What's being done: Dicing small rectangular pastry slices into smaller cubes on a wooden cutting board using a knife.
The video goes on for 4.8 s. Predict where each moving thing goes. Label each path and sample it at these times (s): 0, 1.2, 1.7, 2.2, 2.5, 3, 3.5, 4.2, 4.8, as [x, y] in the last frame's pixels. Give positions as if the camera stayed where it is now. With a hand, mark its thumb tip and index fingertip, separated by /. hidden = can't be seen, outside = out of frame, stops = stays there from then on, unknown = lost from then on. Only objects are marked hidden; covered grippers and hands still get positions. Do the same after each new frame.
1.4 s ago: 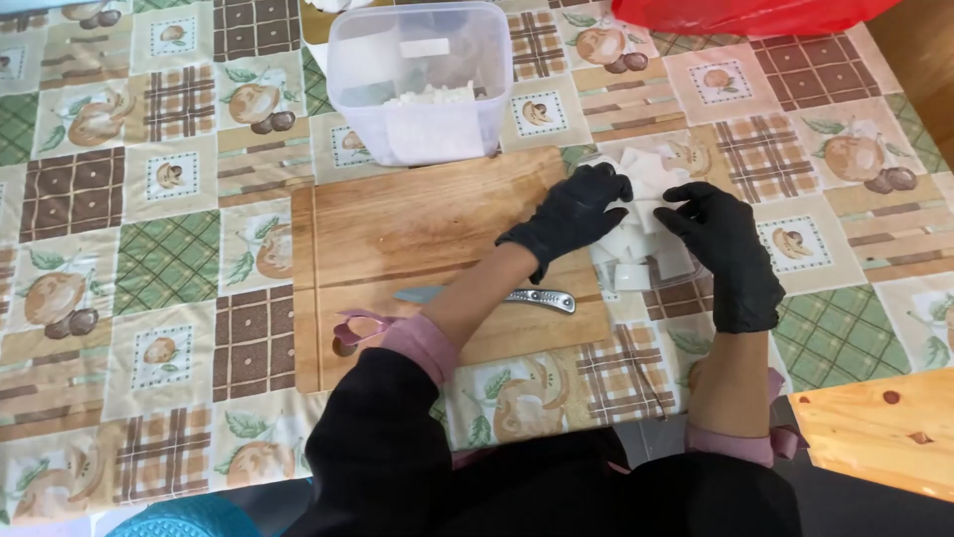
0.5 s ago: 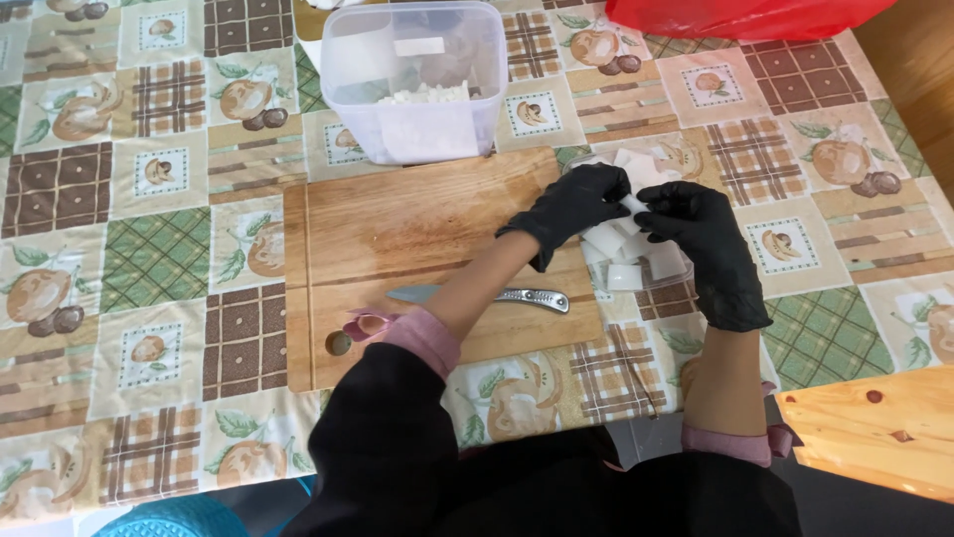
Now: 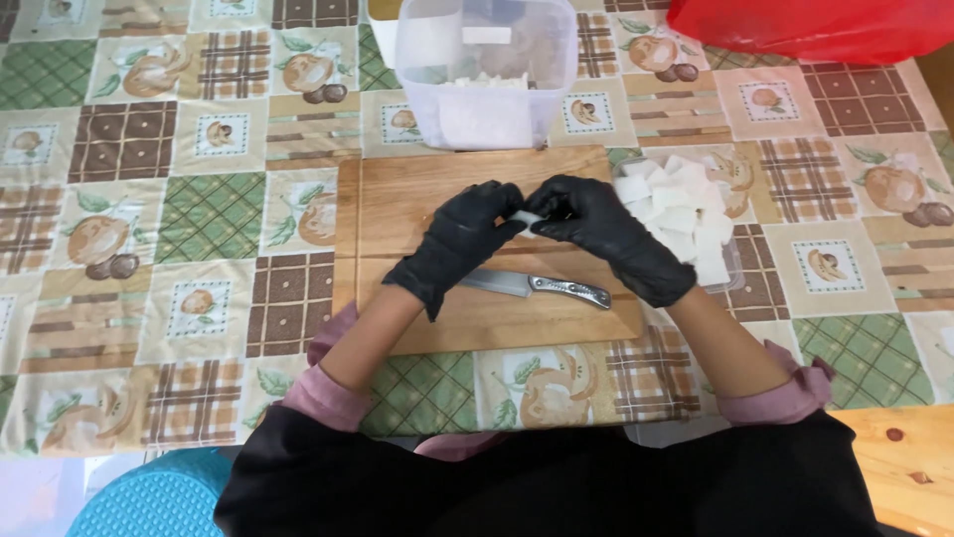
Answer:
steel kitchen knife: [528, 283] [532, 252] [526, 216] [525, 222] [524, 221] [516, 225] [521, 218] [526, 229] [527, 227]
white pastry slice: [526, 219] [473, 249] [478, 236] stops
left hand: [526, 227]/[517, 209] [436, 217]/[432, 198] [518, 280]/[501, 245] stops
right hand: [531, 227]/[530, 198] [528, 265]/[528, 236] [529, 207]/[522, 201] [530, 209]/[524, 207] [529, 206]/[520, 205] [519, 207]/[511, 211] [534, 205]/[522, 205] [532, 215]/[523, 216] [537, 212]/[525, 213]

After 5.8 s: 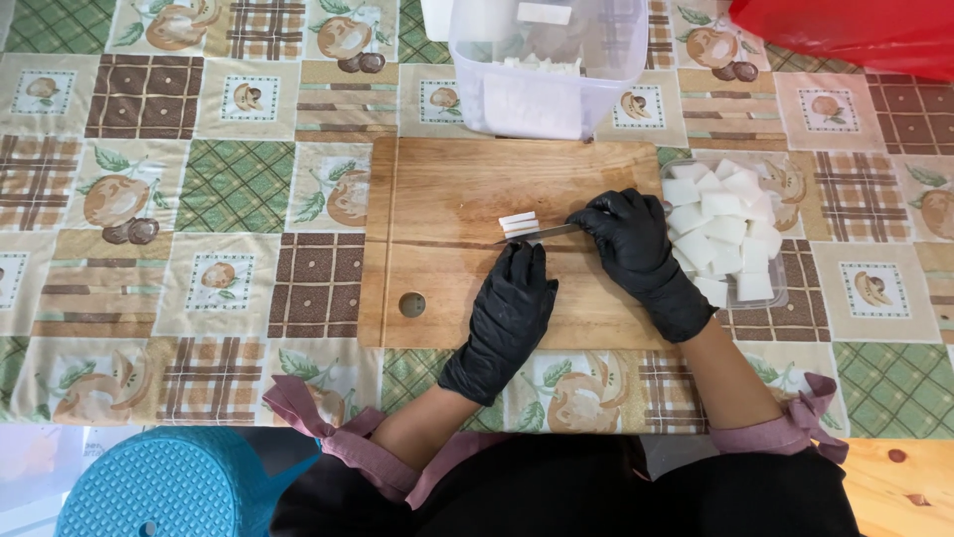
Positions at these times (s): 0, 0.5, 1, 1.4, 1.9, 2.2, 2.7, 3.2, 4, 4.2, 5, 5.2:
steel kitchen knife: [563, 228] [563, 220] [570, 225] [593, 235] [636, 203] [636, 208] [612, 231] [569, 257] [546, 256] [550, 258] [542, 259] [541, 255]
white pastry slice: [520, 227] [520, 225] [520, 225] [517, 223] [567, 219] [571, 218] [524, 228] [518, 231] stops
left hand: [556, 281]/[544, 246] [546, 273]/[542, 235] [495, 212]/[496, 188] [504, 226]/[506, 199] [559, 230]/[557, 207] [560, 221]/[560, 199] [525, 252]/[520, 222] [509, 245]/[508, 211] [516, 249]/[512, 216] [523, 247]/[518, 214] stops
right hand: [585, 216]/[573, 216] [583, 214]/[571, 211] [594, 215]/[579, 215] [626, 248]/[611, 231] [658, 217]/[654, 201] [656, 220]/[654, 205] [626, 239]/[626, 221] [569, 284]/[575, 250] [548, 286]/[550, 253] [556, 284]/[558, 252] [546, 287]/[546, 260] [542, 276]/[542, 250]

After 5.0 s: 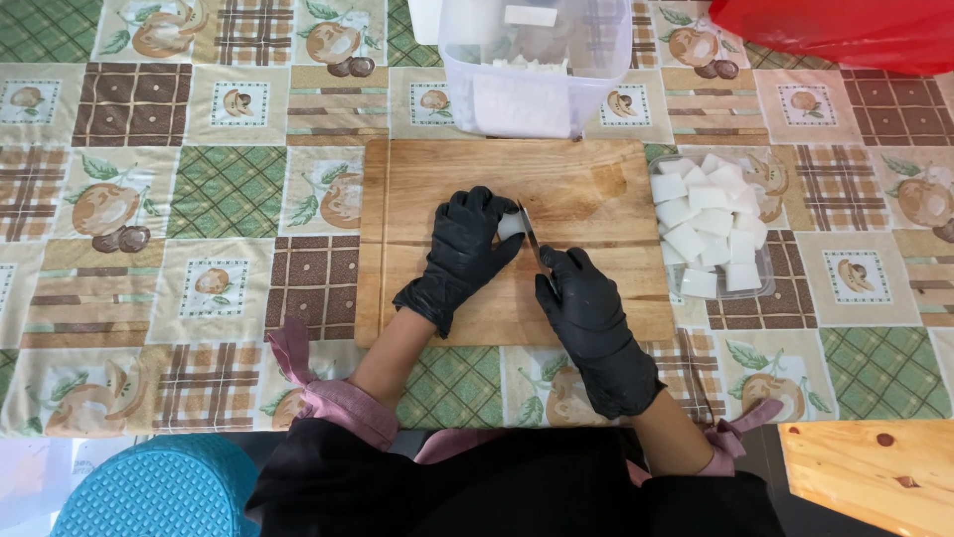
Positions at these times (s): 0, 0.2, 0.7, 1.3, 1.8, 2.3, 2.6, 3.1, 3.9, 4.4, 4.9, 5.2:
steel kitchen knife: [537, 251] [535, 247] [543, 254] [534, 259] [532, 257] [532, 251] [527, 259] [522, 254] [523, 257] stops
left hand: [518, 234]/[512, 206] [519, 234]/[511, 208] [517, 235]/[511, 207] [510, 238]/[503, 209] [511, 236]/[503, 209] [507, 239]/[500, 207] [503, 239]/[498, 211] [506, 238]/[497, 211] [502, 238]/[493, 209] stops
right hand: [541, 278]/[541, 251] [537, 268]/[536, 242] [548, 278]/[548, 255] [540, 283]/[540, 258] [536, 280]/[537, 256] [539, 278]/[540, 252] [534, 282]/[533, 257] [529, 276]/[526, 251] [531, 281]/[530, 255] [526, 281]/[529, 253] [522, 276]/[522, 251] [525, 286]/[524, 259]

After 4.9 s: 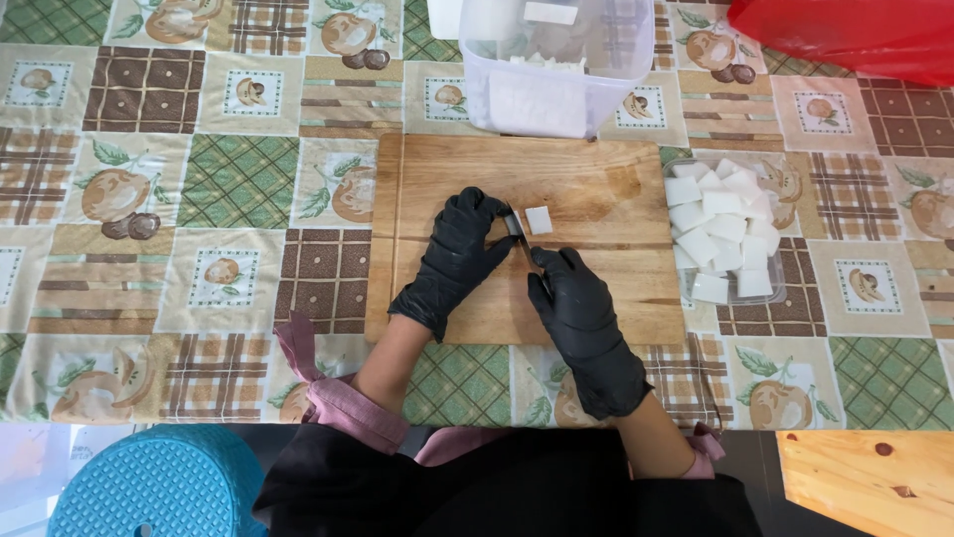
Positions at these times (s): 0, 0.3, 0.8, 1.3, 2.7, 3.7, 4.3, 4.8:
steel kitchen knife: [529, 257] [530, 263] [548, 252] [557, 282] [572, 275] stops
white pastry slice: [528, 222] [527, 221] [532, 220] [532, 220] [528, 216] [578, 57] hidden hidden
left hand: [512, 234]/[505, 207] [511, 234]/[503, 206] [509, 233]/[503, 204] [519, 232]/[509, 195] [535, 224]/[519, 204] [583, 75]/[573, 46] [581, 5]/[579, 5] [554, 13]/[567, 6]
right hand: [533, 277]/[534, 252] [536, 287]/[536, 261] [561, 273]/[555, 247] [560, 273]/[554, 266] [533, 229]/[537, 199] [588, 80]/[581, 47] [596, 47]/[597, 31] [558, 162]/[534, 160]

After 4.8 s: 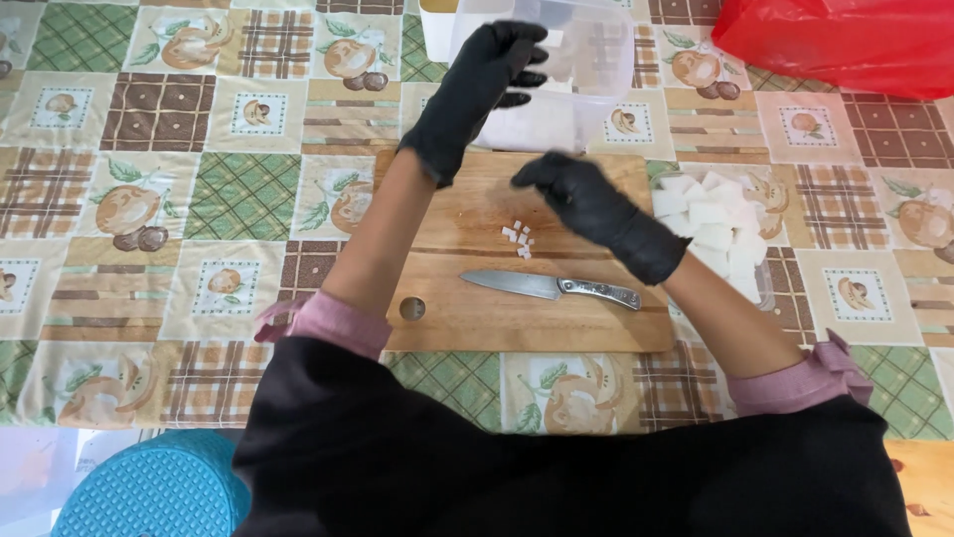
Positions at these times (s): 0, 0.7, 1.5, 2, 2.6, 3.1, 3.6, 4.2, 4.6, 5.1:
left hand: [531, 42]/[545, 35] [488, 182]/[493, 174] [484, 178]/[488, 176] [481, 178]/[485, 176] [474, 181]/[489, 177] [490, 193]/[493, 183] [514, 253]/[519, 212] [515, 257]/[516, 211] [529, 311]/[529, 278] [535, 364]/[535, 348]
right hand: [541, 179]/[517, 178] [514, 259]/[506, 246] [514, 264]/[521, 254] [522, 245]/[513, 232] [578, 53]/[559, 41] [541, 139]/[530, 117] [538, 270]/[519, 229] [531, 250]/[519, 236] [544, 256]/[515, 231] [538, 252]/[517, 240]

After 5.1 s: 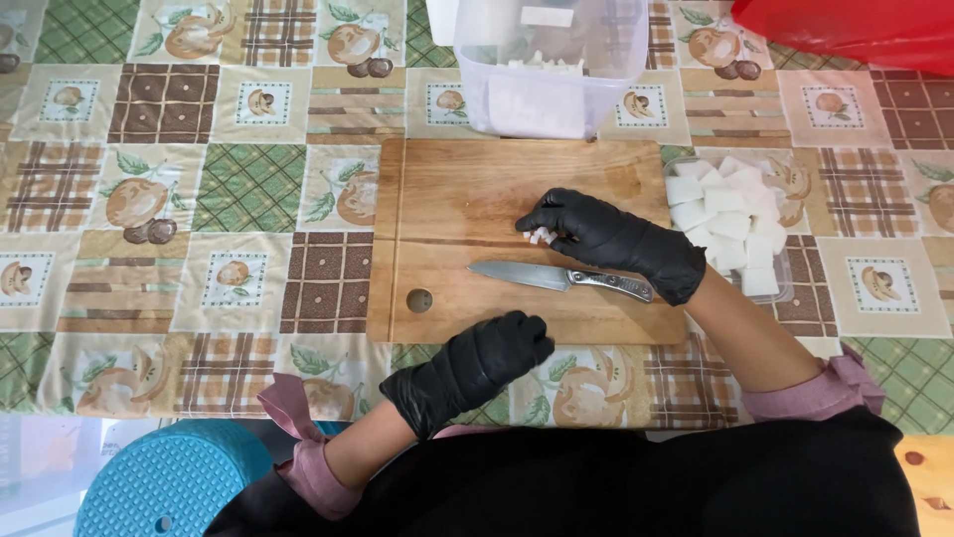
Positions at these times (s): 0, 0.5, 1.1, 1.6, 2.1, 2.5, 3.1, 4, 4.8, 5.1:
left hand: [541, 352]/[540, 337] [542, 371]/[554, 354] [530, 356]/[520, 349] [564, 357]/[556, 336] [562, 89]/[551, 94] [536, 61]/[533, 30] [550, 237]/[533, 202] [553, 235]/[534, 204] [553, 18]/[556, 2] [549, 13]/outside
right hand: [544, 239]/[522, 227] [544, 242]/[523, 228] [553, 247]/[536, 226] [550, 253]/[536, 230] [555, 244]/[532, 221] [552, 241]/[533, 218] [542, 244]/[545, 217] [537, 232]/[539, 208] [600, 31]/[593, 21] [566, 149]/[544, 147]

